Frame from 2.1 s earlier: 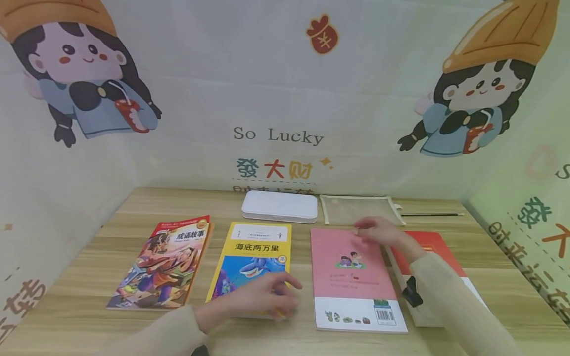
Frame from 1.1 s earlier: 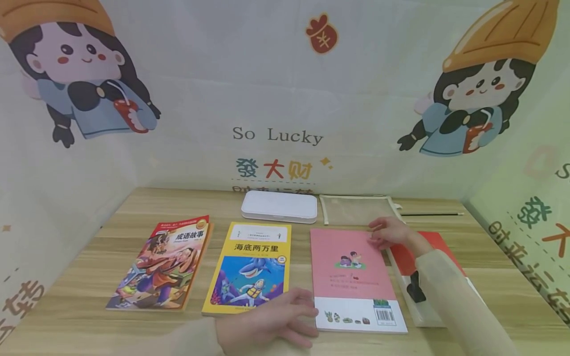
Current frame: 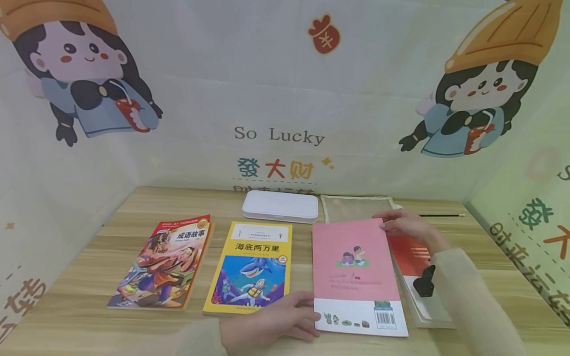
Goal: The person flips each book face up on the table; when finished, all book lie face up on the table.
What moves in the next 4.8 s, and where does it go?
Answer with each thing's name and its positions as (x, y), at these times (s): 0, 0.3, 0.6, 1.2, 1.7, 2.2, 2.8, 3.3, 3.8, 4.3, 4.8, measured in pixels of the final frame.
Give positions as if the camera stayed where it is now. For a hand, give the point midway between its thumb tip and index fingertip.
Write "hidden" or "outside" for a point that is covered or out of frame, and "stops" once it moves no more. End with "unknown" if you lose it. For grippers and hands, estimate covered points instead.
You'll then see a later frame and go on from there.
pink book: (356, 274) (357, 272) (359, 270) (359, 266) (357, 260) (357, 256) (364, 249) (365, 249) (362, 247) (353, 239) (346, 234)
left hand: (309, 297) (309, 298) (308, 298) (314, 298) (309, 283) (306, 274) (306, 271) (306, 278) (306, 274) (310, 288) (307, 279)
right hand: (363, 219) (367, 215) (374, 212) (371, 210) (372, 204) (374, 200) (381, 189) (382, 187) (385, 185) (374, 180) (374, 178)

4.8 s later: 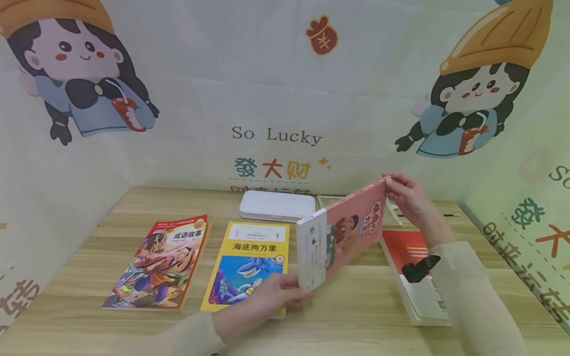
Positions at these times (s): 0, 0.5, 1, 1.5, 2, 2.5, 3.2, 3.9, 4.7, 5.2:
pink book: (343, 233) (344, 235) (347, 241) (345, 242) (348, 250) (347, 263) (343, 269) (345, 275) (341, 280) (341, 280)
left hand: (305, 279) (297, 270) (295, 265) (292, 265) (294, 260) (277, 242) (276, 259) (283, 283) (285, 296) (287, 301)
right hand: (370, 178) (371, 185) (369, 194) (370, 218) (374, 228) (368, 226) (357, 220) (344, 222) (331, 226) (328, 228)

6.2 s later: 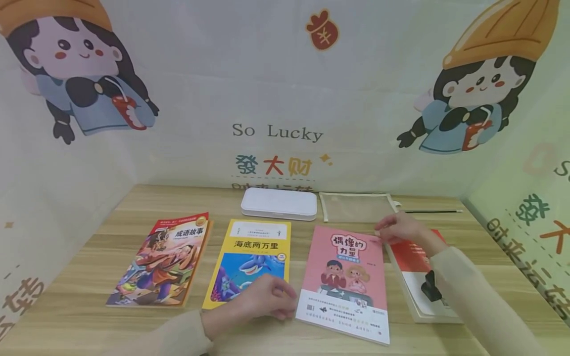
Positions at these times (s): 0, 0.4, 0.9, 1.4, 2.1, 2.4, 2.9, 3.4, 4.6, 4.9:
pink book: (345, 280) (345, 280) (345, 280) (342, 278) (342, 269) stops
left hand: (291, 292) (292, 300) (295, 304) (295, 306) (300, 301) (298, 300) (302, 269) (322, 268) (392, 292) (405, 297)
right hand: (363, 228) (364, 231) (363, 233) (357, 232) (351, 226) (352, 225) (369, 212) (397, 216) (418, 229) (417, 229)

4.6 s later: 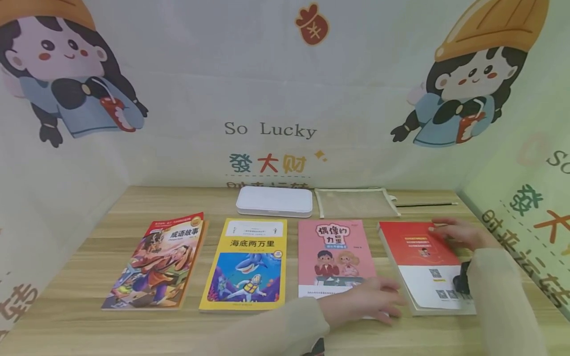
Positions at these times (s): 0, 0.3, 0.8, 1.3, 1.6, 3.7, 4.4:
thick red and white book: (424, 264) (424, 264) (428, 266) (438, 268) (438, 264) (443, 238) (448, 243)
left hand: (388, 287) (401, 292) (410, 296) (398, 292) (393, 288) (385, 261) (391, 270)
right hand: (414, 223) (412, 223) (415, 226) (428, 221) (431, 212) (444, 187) (446, 184)

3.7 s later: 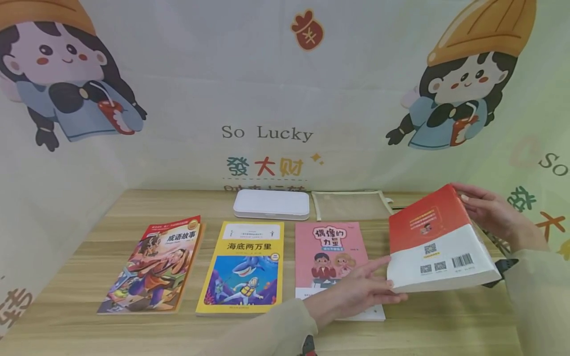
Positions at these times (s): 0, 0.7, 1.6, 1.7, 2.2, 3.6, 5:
thick red and white book: (438, 239) (443, 244) (436, 240) (435, 240) (427, 239) (428, 260) (424, 266)
left hand: (381, 262) (387, 271) (387, 276) (387, 274) (389, 274) (397, 288) (397, 296)

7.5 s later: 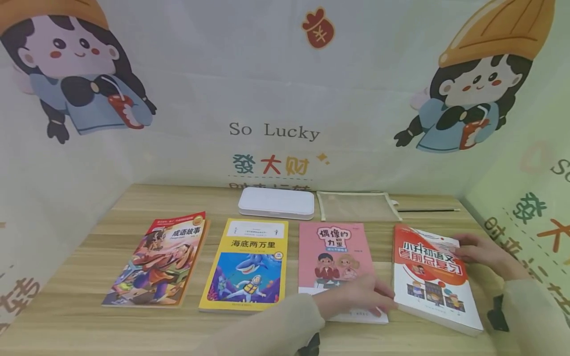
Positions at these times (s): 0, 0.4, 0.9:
left hand: (381, 293) (389, 306) (393, 311)

